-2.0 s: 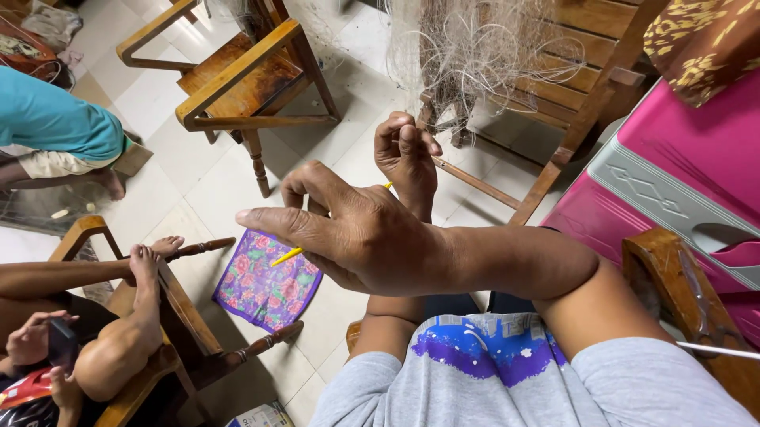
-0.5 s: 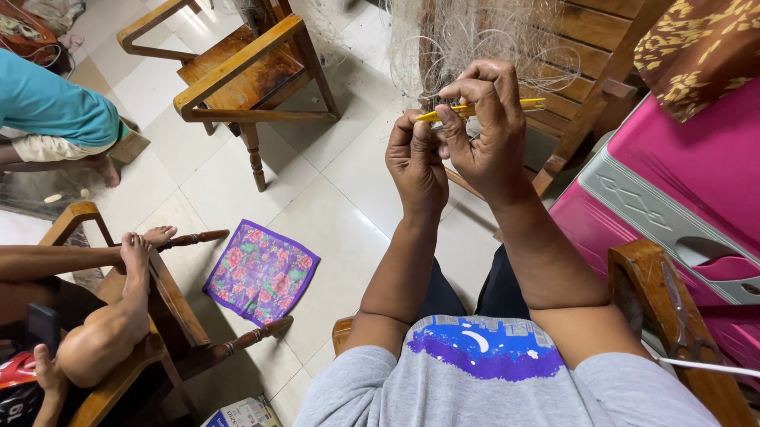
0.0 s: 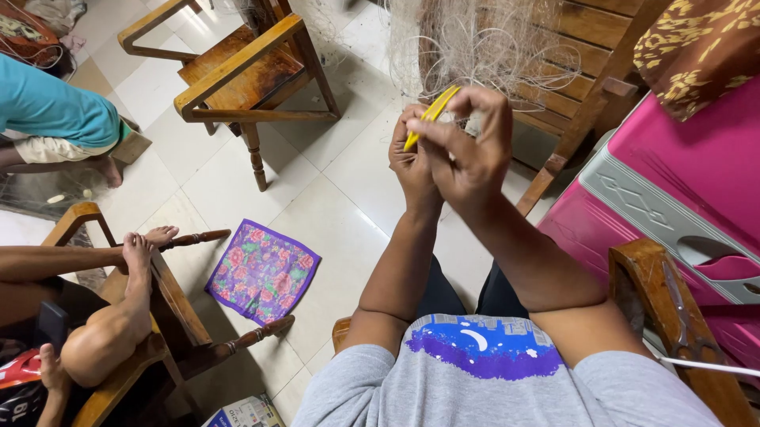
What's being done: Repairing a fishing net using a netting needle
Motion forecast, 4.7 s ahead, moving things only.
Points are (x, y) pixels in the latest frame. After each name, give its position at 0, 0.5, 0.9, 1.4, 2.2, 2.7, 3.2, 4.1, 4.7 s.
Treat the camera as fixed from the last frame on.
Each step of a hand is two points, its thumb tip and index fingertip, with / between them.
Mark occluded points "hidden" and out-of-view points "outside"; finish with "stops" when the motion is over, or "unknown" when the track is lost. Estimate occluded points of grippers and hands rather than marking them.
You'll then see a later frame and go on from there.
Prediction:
yellow netting needle: (432, 115) (504, 254) (489, 265) (507, 270) (491, 266) (489, 156) (460, 133) (434, 151) (564, 133)
translucent nylon fishing net: (475, 47) (469, 56) (469, 63) (464, 69) stops
left hand: (420, 123)/(430, 122) (411, 107)/(416, 105) (416, 115)/(420, 116) (417, 135)/(423, 127) (438, 151)/(435, 151) (410, 143)/(416, 141) (411, 147)/(415, 148) (427, 157)/(435, 140) (413, 140)/(403, 127)
right hand: (418, 131)/(413, 125) (496, 260)/(489, 255) (458, 252)/(441, 237) (472, 251)/(457, 245) (456, 273)/(446, 267) (491, 157)/(471, 126) (454, 126)/(439, 126) (424, 154)/(415, 130) (545, 145)/(555, 118)

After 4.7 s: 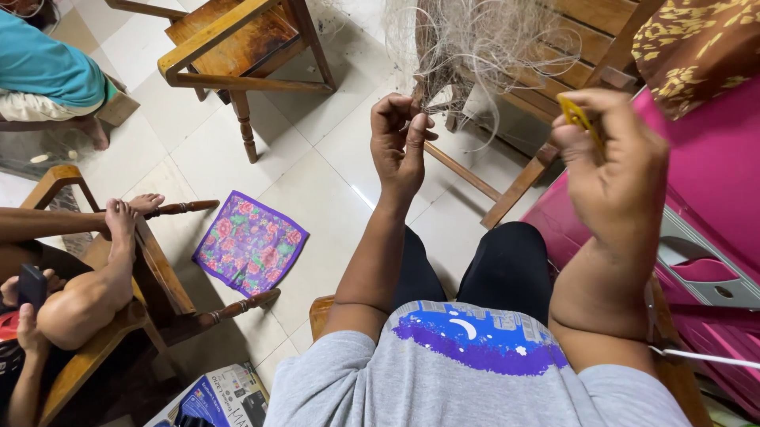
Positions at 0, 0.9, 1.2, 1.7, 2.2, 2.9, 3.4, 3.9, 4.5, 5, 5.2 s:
yellow netting needle: (582, 122) (542, 119) (520, 97) (508, 99) (476, 102) (674, 158) (608, 187) (594, 271) outside outside outside
translucent nylon fishing net: (477, 47) (479, 39) (479, 34) (478, 37) (478, 37) (483, 43) (483, 44) (476, 35) (495, 27) stops
left hand: (419, 120)/(409, 104) (444, 97)/(463, 107) (443, 100)/(471, 109) (450, 103)/(478, 108) (467, 114)/(483, 124) (461, 98)/(481, 117) (452, 103)/(483, 106) (532, 120)/(539, 110) (685, 151)/(711, 100) (722, 169)/(750, 100) (718, 169)/(743, 103)
right hand: (561, 133)/(573, 104) (512, 118)/(508, 74) (501, 78)/(495, 46) (495, 84)/(506, 38) (466, 106)/(462, 88) (682, 162)/(663, 151) (578, 187)/(580, 151) (554, 265)/(539, 244) outside outside outside

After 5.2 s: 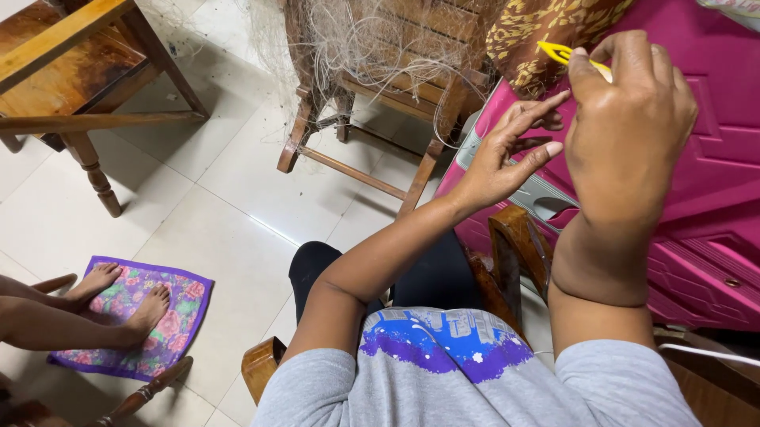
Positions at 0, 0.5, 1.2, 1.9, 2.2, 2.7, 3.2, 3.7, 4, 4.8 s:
yellow netting needle: (597, 69) (558, 58) (332, 248) (367, 300) (430, 132) (398, 120) (378, 129) (494, 152) (399, 166) (365, 217)
translucent nylon fishing net: (368, 50) (368, 51) (352, 51) (356, 52) (352, 49) (343, 49) (344, 51) (343, 47) (344, 48) (349, 55)
left hand: (561, 147)/(563, 95) (510, 146)/(518, 112) (422, 133)/(430, 106) (389, 132)/(394, 127) (351, 121)/(354, 116) (335, 124)/(340, 119) (358, 133)/(355, 123) (360, 124)/(356, 114) (363, 125)/(361, 118) (367, 126)/(352, 112)
right hand: (585, 65)/(575, 50) (521, 46)/(515, 58) (321, 263)/(317, 264) (367, 307)/(351, 315) (433, 141)/(423, 126) (395, 118)/(384, 107) (369, 136)/(367, 112) (486, 149)/(485, 141) (395, 165)/(376, 144) (357, 191)/(337, 162)

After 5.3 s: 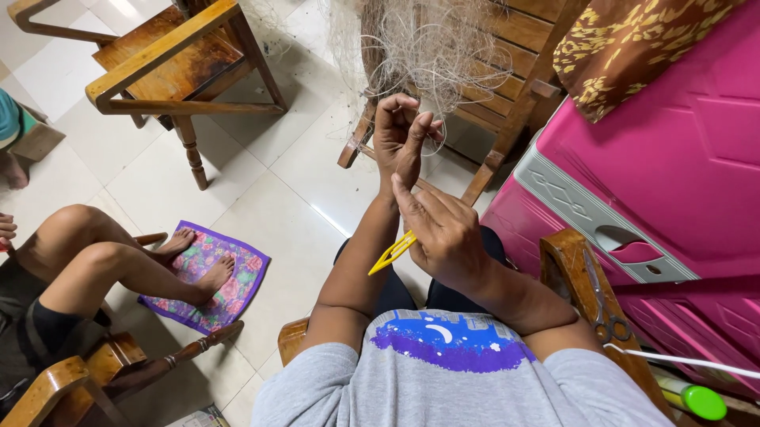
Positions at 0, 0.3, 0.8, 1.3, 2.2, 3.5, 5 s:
yellow netting needle: (410, 240) (414, 240) (432, 242) (432, 242) (639, 215) (452, 81) (525, 196)
translucent nylon fishing net: (422, 57) (424, 51) (425, 38) (425, 39) (423, 37) (418, 35) (421, 46)
left hand: (427, 114)/(413, 102) (429, 113)/(424, 107) (450, 112)/(449, 101) (448, 120)/(440, 97) (401, 82)/(416, 90) (381, 86)/(414, 102) (392, 84)/(427, 102)
right hand: (406, 208)/(389, 182) (411, 206)/(390, 179) (410, 211)/(400, 178) (411, 214)/(404, 180) (639, 216)/(679, 162) (436, 80)/(444, 78) (504, 187)/(483, 177)

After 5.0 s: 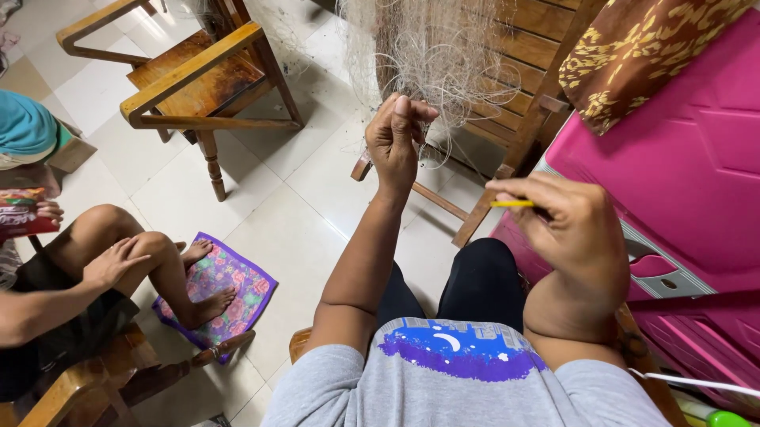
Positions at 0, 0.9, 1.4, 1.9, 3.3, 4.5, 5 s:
yellow netting needle: (528, 204) (444, 230) (485, 108) (449, 127) (651, 184) (716, 217) (673, 181)
translucent nylon fishing net: (430, 65) (427, 68) (424, 67) (428, 65) (432, 58) (455, 74) (437, 73)
left hand: (402, 99)/(436, 116) (441, 132)/(442, 132) (413, 118)/(418, 121) (422, 121)/(427, 121) (508, 141)/(496, 111) (443, 132)/(432, 136) (340, 191)/(321, 189)
right hand: (508, 196)/(487, 185) (420, 237)/(404, 200) (488, 106)/(474, 102) (454, 125)/(451, 118) (629, 156)/(627, 157) (712, 182)/(705, 182) (669, 149)/(655, 147)

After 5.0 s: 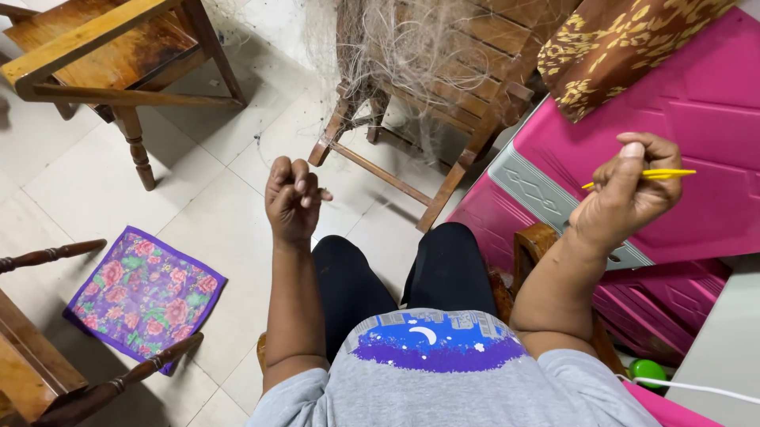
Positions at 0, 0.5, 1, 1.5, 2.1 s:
yellow netting needle: (641, 177) (630, 170) (613, 184) (579, 176) (442, 202)
translucent nylon fishing net: (410, 57) (403, 54) (405, 47) (403, 47) (388, 47)
left hand: (304, 185)/(283, 182) (270, 174)/(265, 196) (302, 148)/(340, 126) (408, 180)/(408, 146) (202, 174)/(275, 97)
right hand: (639, 147)/(626, 144) (624, 139)/(613, 138) (601, 157)/(589, 151) (558, 152)/(550, 152) (420, 185)/(413, 180)

